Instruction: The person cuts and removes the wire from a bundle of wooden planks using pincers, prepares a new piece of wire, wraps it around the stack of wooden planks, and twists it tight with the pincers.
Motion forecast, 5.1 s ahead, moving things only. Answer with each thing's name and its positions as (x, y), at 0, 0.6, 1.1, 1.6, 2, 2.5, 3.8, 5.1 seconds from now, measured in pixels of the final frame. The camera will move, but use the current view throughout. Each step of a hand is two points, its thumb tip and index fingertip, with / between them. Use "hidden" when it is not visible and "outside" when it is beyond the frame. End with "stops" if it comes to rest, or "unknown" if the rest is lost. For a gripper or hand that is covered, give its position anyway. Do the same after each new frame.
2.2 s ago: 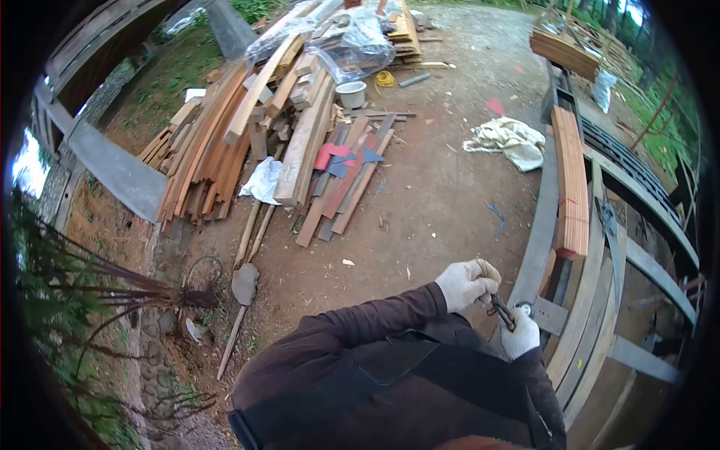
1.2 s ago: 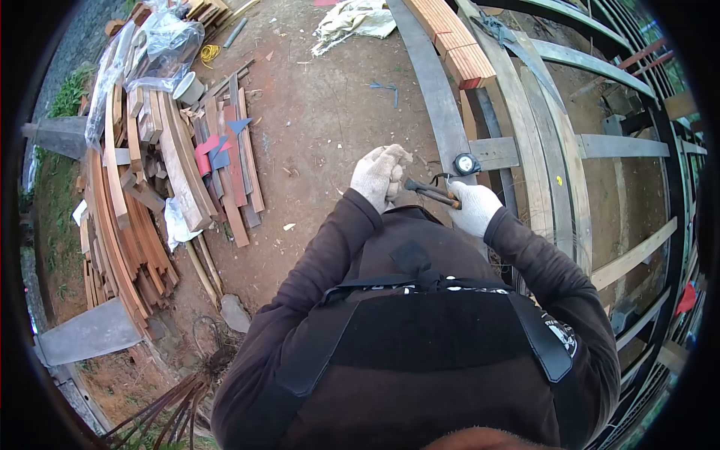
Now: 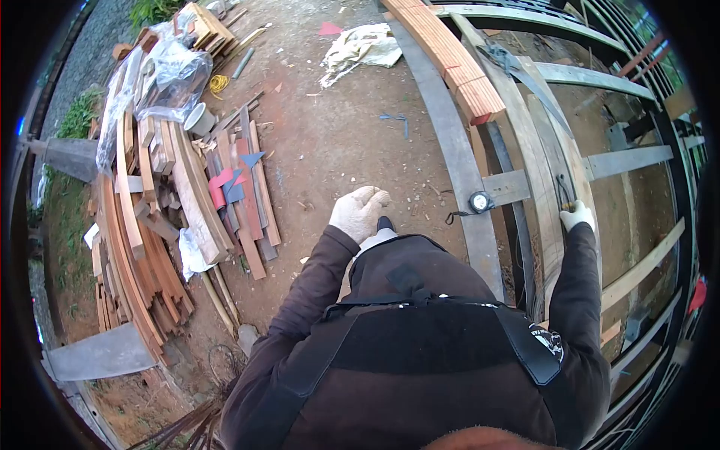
thin piece of tie wire: (385, 202) (361, 52) outside (283, 67) (282, 9) outside outside outside
left hand: (383, 199)/(383, 199) (309, 189)/(312, 191) (245, 146)/(248, 150) (280, 76)/(284, 79) (261, 66)/(265, 69) outside outside outside
right hand: (566, 211)/(578, 205) (373, 46)/(367, 48) outside (287, 58)/(284, 65) (286, 4)/(284, 6) outside outside outside

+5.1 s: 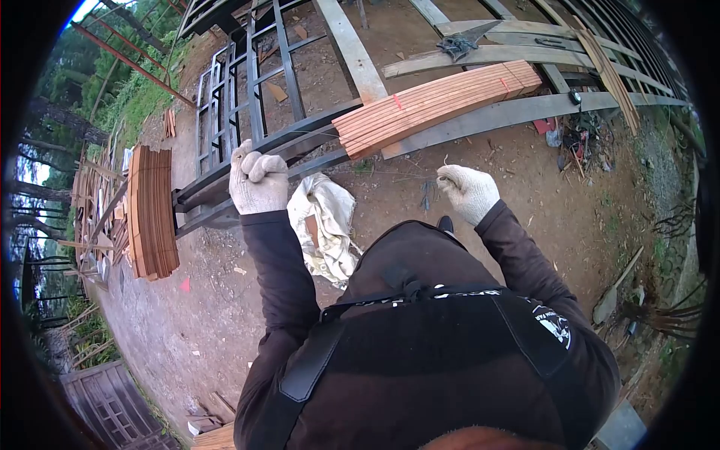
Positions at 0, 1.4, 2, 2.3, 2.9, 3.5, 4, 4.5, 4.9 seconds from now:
thin piece of tie wire: (366, 172) (425, 157) (384, 174) (359, 179) (347, 139) (343, 49) (355, 84) (368, 125) (378, 137)
left hand: (238, 148)/(239, 152) (218, 183)/(184, 158) (330, 204)/(346, 193) (315, 177)/(314, 177) (330, 124)/(329, 126) (364, 80)/(364, 80) (378, 111)/(388, 103) (372, 138)/(359, 101) (377, 139)/(372, 111)
right hand: (444, 184)/(442, 173) (454, 164)/(458, 159) (436, 167)/(432, 153) (400, 190)/(402, 189) (378, 161)/(383, 163) (370, 116)/(381, 109) (374, 116)/(372, 114) (367, 117)/(364, 123) (386, 131)/(381, 135)

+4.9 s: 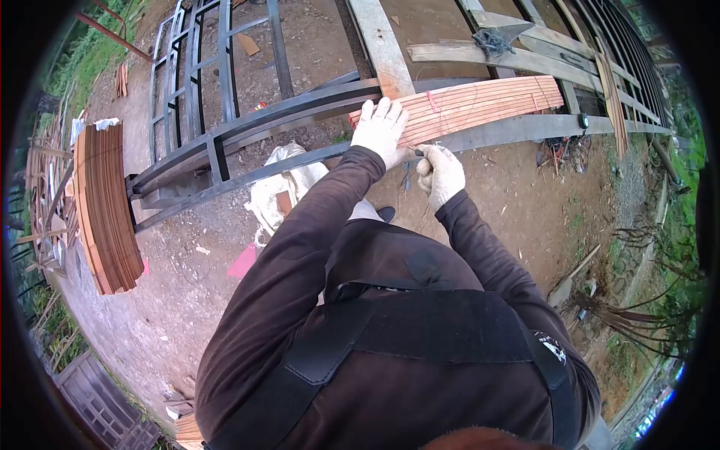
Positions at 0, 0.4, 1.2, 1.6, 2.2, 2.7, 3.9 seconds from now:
thin piece of tie wire: (412, 147) (420, 151) (422, 149) (415, 157) (423, 154) (430, 148) (403, 163)
left hand: (404, 144)/(404, 109) (410, 148)/(415, 122) (411, 146)/(417, 128) (409, 148)/(419, 128) (410, 149)/(418, 130) (409, 148)/(419, 131) (401, 149)/(408, 124)
right hand: (429, 147)/(422, 151) (439, 158)/(429, 157) (428, 168)/(432, 166) (411, 177)/(426, 159) (439, 179)/(441, 177) (456, 153)/(458, 151) (404, 215)/(409, 203)

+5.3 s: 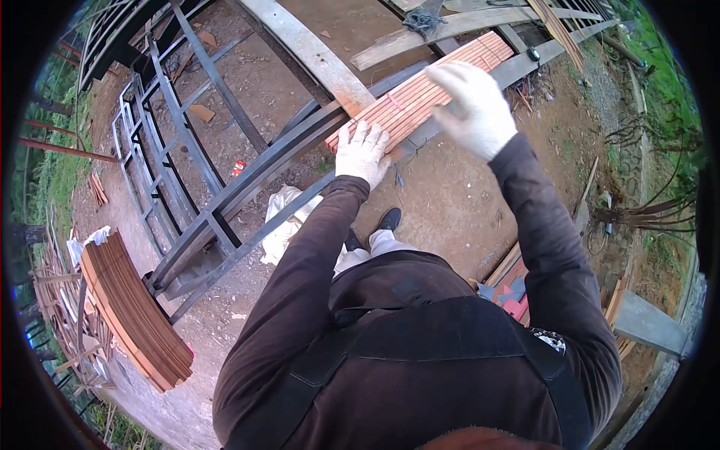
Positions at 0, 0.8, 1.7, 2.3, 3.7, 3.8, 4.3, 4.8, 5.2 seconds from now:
long-handled metal pincers: hidden (505, 3) (505, 3) (505, 3) (508, 3) (505, 0) outside (553, 69) (516, 82)
thin piece of tie wire: (396, 146) (411, 140) (385, 147) stops
left hand: (387, 160)/(386, 135) (387, 159)/(386, 134) (447, 173)/(439, 173) (463, 131)/(457, 137) (610, 18)/(604, 14) (599, 23)/(589, 17) (554, 59)/(534, 49) (550, 91)/(548, 94) (535, 117)/(524, 120)
right hand: (440, 104)/(432, 70) (435, 125)/(436, 122) (539, 165)/(536, 163) (528, 42)/(525, 38) (503, 2)/outside (502, 2)/outside outside (554, 66)/(550, 61) (516, 104)/(499, 106)

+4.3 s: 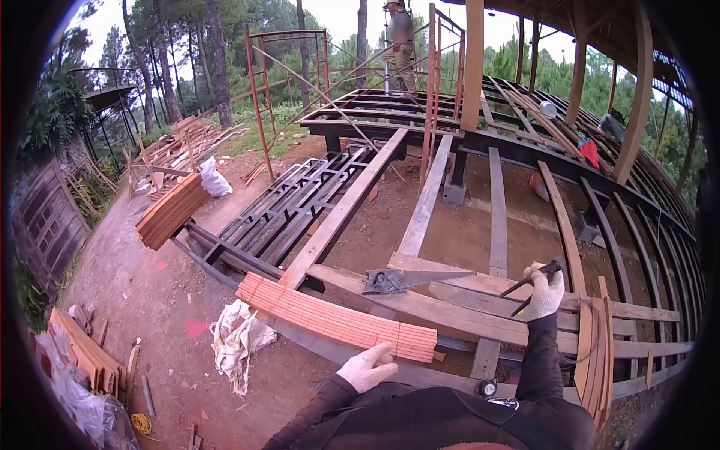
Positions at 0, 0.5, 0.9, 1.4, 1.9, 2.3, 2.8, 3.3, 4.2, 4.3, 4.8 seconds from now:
long-handled metal pincers: (533, 286) (322, 345) (280, 317) (277, 338) (232, 325) (245, 320) (239, 310) (254, 314) (237, 318) (238, 314) (268, 320)
thin piece of tie wire: (273, 308) (273, 308) (273, 308) (273, 308) (273, 308) (273, 308) (256, 310) (261, 316) (255, 312) (255, 310) (270, 325)
left hand: (393, 369)/(389, 347) (315, 364)/(319, 370) (265, 346)/(272, 349) (228, 295)/(230, 267) (245, 301)/(260, 275) stops
right hand: (537, 272)/(538, 266) (317, 339)/(319, 331) (269, 328)/(270, 324) (270, 352)/(276, 347) (217, 333)/(232, 326) (242, 329)/(254, 317) (236, 315)/(248, 311) (255, 315)/(260, 320) (222, 321)/(236, 327) (229, 322)/(243, 316) (272, 322)/(277, 319)

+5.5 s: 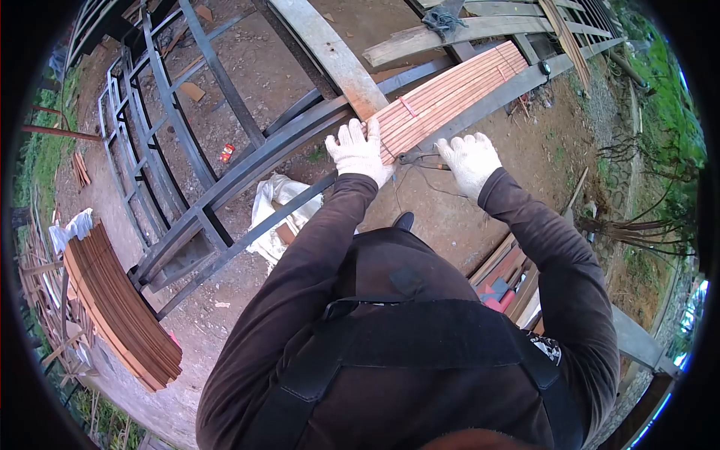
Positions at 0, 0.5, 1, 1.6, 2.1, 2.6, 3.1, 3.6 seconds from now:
long-handled metal pincers: (436, 161) (429, 144) (432, 176) (432, 166) (424, 199) (435, 165) (425, 186) (426, 188)
left hand: (389, 161)/(371, 119) (391, 164)/(373, 120) (389, 165)/(372, 119) (390, 162)/(370, 119) (385, 165)/(371, 118) (389, 163)/(371, 119) (387, 166)/(371, 118) (382, 175)/(367, 121)
right hand: (455, 166)/(450, 146) (444, 131)/(443, 126) (446, 204)/(448, 192) (458, 171)/(455, 164) (426, 218)/(430, 222) (461, 173)/(461, 157) (442, 211)/(447, 194) (442, 211)/(443, 190)

